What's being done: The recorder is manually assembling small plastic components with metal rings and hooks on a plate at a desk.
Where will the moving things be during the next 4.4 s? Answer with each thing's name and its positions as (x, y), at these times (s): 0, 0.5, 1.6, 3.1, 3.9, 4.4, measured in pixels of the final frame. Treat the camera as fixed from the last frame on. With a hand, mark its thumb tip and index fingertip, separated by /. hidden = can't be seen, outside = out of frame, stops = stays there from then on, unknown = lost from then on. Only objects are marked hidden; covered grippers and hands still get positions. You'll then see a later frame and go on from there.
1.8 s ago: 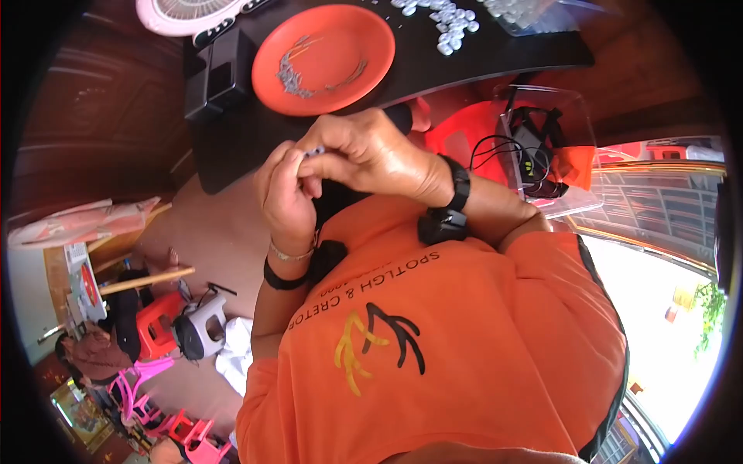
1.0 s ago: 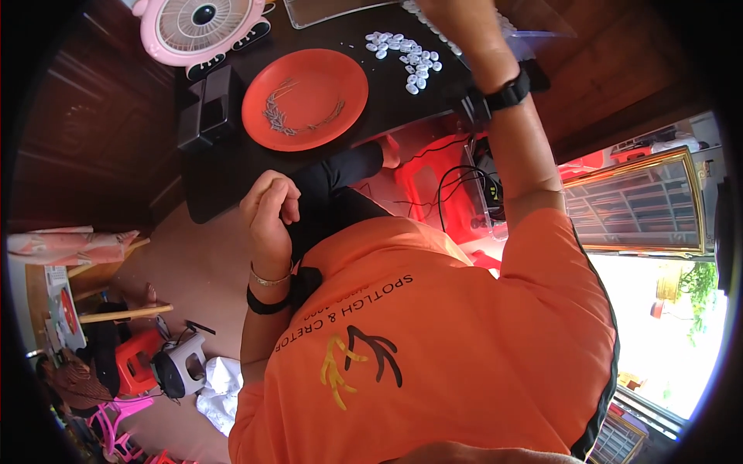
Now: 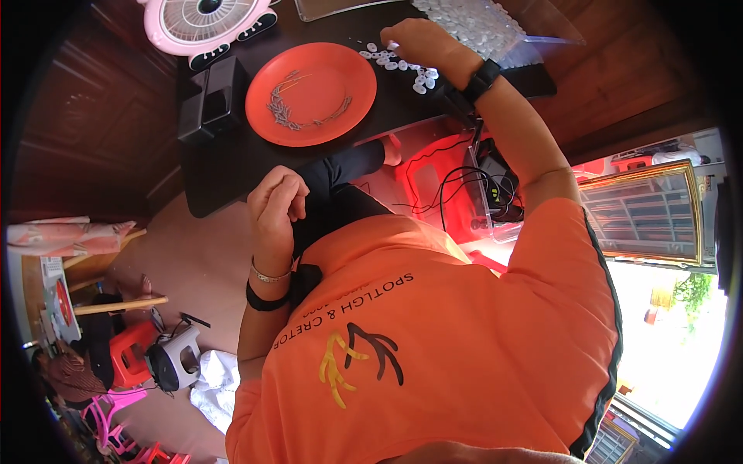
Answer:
white two-ring plastic insert: (392, 45) (384, 46) hidden (271, 147) (268, 144) (316, 110)
left hand: (287, 177)/(300, 196) (293, 178)/(304, 194) (285, 124)/(309, 139) (266, 149)/(273, 160) (264, 145)/(271, 155) (314, 114)/(311, 115)
right hand: (399, 45)/(388, 41) (383, 52)/(379, 49) (310, 142)/(309, 129) (330, 120)/(329, 118) (318, 88)/(332, 89) (298, 88)/(301, 99)

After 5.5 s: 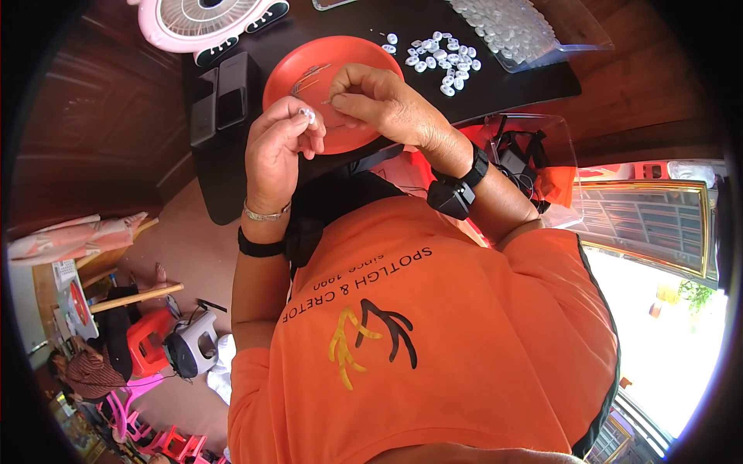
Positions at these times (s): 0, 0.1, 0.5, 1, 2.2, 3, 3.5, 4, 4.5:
white two-ring plastic insert: (308, 115) (309, 118) (313, 122) (332, 112) (326, 112) (322, 121) (325, 126) (331, 129) (318, 135)
small metal spring: (325, 102) (325, 103) (332, 97) hidden hidden (327, 113) (330, 119) (326, 123) (323, 127)
left hand: (298, 116)/(313, 126) (301, 118)/(314, 128) (305, 122)/(319, 130) (329, 112)/(333, 121) (318, 114)/(323, 121) (317, 121)/(322, 134) (321, 128)/(319, 143) (326, 132)/(325, 148) (313, 136)/(316, 153)
right hand: (337, 104)/(339, 109) (338, 103)/(339, 110) (342, 90)/(343, 115) (337, 106)/(343, 112) (332, 96)/(338, 104) (337, 110)/(339, 111) (338, 117)/(341, 116) (337, 123)/(343, 123) (388, 35)/(390, 35)

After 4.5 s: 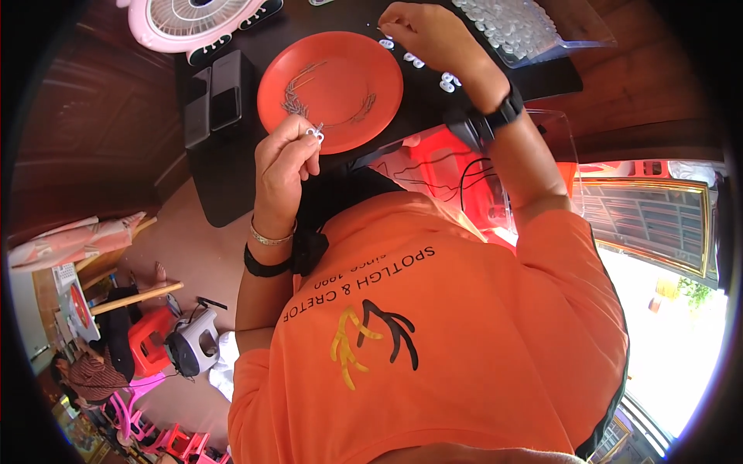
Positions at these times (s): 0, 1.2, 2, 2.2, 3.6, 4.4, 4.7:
white two-ring plastic insert: (315, 135) (343, 128) (313, 122) (316, 123) (332, 132) (312, 125) (317, 126)
small metal spring: (319, 126) (346, 120) (317, 113) (320, 115) hidden hidden (318, 117)
white oval plastic shell: (387, 44) (335, 88) (323, 101) (324, 103) (326, 115) (315, 115) (326, 106)
left hand: (309, 136)/(313, 153) (334, 129)/(348, 136) (309, 125)/(314, 138) (312, 126)/(315, 140) (321, 133)/(328, 148) (303, 128)/(319, 134) (308, 129)/(319, 140)
right hand: (385, 30)/(388, 30) (345, 86)/(328, 75) (337, 96)/(328, 94) (336, 99)/(326, 98) (336, 110)/(316, 104) (327, 110)/(327, 110) (334, 101)/(329, 101)

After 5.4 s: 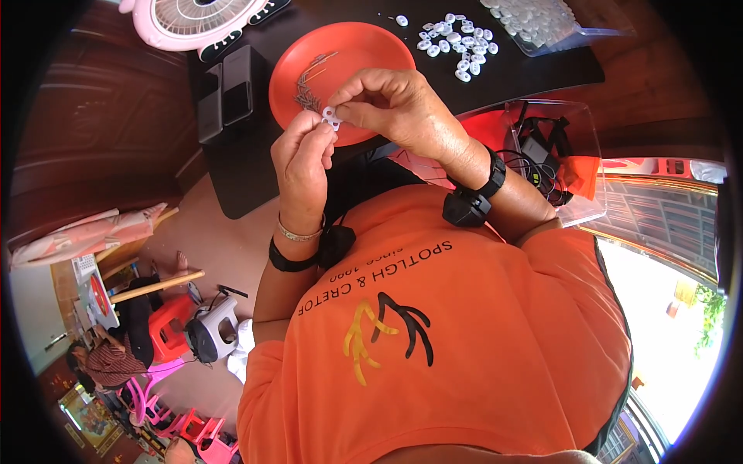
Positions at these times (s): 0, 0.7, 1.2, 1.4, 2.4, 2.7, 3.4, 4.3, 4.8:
left hand: (322, 122)/(329, 141) (318, 120)/(338, 131) (318, 121)/(340, 127) (315, 123)/(336, 137) (309, 128)/(334, 137) (321, 129)/(344, 142) (332, 130)/(350, 143) (326, 123)/(343, 133) (314, 130)/(337, 142)
right hand: (342, 110)/(335, 108) (341, 138)/(330, 114) (331, 143)/(326, 115) (329, 144)/(330, 120) outside outside (422, 18)/(422, 16) (360, 133)/(349, 127) (350, 145)/(342, 138)

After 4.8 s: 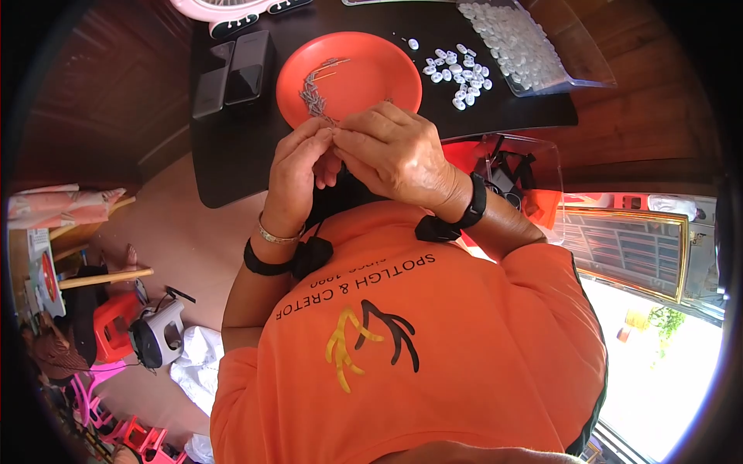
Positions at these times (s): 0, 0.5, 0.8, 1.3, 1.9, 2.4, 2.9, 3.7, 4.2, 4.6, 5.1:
white two-ring plastic insert: hidden (288, 132) (291, 133) (298, 132) (332, 117) (335, 119) (336, 123) (327, 123) (329, 121) (331, 119) (337, 114)
white oval plastic shell: (413, 44) (413, 44) (413, 44) (413, 44) (413, 44) (413, 44) (413, 44) (413, 44) (408, 55) (403, 66) (359, 114)
left hand: (322, 126)/(340, 143) (281, 128)/(293, 147) (286, 134)/(296, 149) (295, 133)/(300, 149) (331, 120)/(337, 137) (336, 122)/(340, 138) (336, 125)/(336, 145) (322, 124)/(329, 144) unknown
right hand: (355, 147)/(351, 139) (381, 106)/(376, 104) (375, 115)/(373, 115) (368, 105)/(366, 101) (350, 102)/(346, 112) (348, 104)/(348, 119) (343, 117)/(350, 123) (413, 40)/(418, 38) (404, 40)/(412, 39) (407, 65)/(395, 58) (369, 114)/(350, 99)

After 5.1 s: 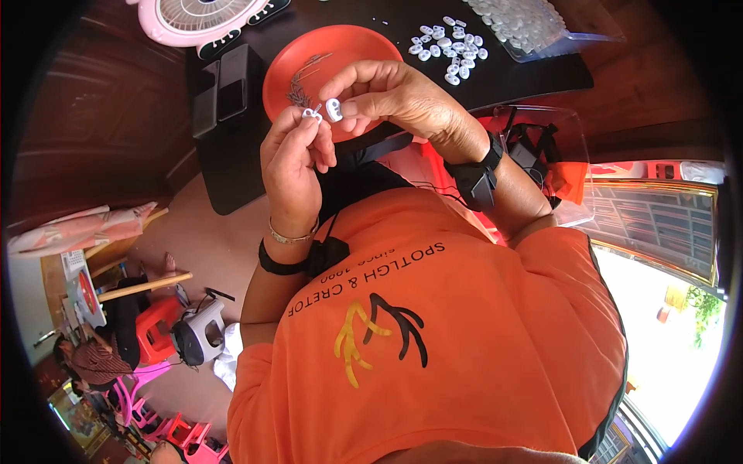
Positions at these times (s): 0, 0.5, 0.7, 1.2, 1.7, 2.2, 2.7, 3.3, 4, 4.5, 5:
white two-ring plastic insert: (312, 115) (313, 123) (315, 124) (320, 125) (318, 120) (322, 128) (324, 131) (328, 133) (332, 135) hidden hidden
white oval plastic shell: (333, 110) (326, 110) (327, 111) (324, 119) (321, 113) (322, 120) (325, 126) (324, 137) (332, 130) (330, 143) hidden
left hand: (306, 119)/(321, 134) (309, 124)/(314, 143) (311, 125)/(315, 143) (316, 125)/(322, 147) (312, 121)/(326, 137) (300, 118)/(327, 118) (303, 119)/(327, 123) (304, 130)/(327, 135) (310, 130)/(329, 143) (310, 138)/(328, 154) (293, 131)/(320, 133)
right hand: (344, 109)/(324, 97) (336, 106)/(319, 98) (335, 109)/(318, 101) (330, 118)/(315, 113) (328, 124)/(319, 110) (327, 134)/(318, 108) (323, 144)/(313, 113) (322, 150)/(318, 130) (326, 152)/(324, 124) (323, 153)/(325, 138) (418, 24)/(428, 5)

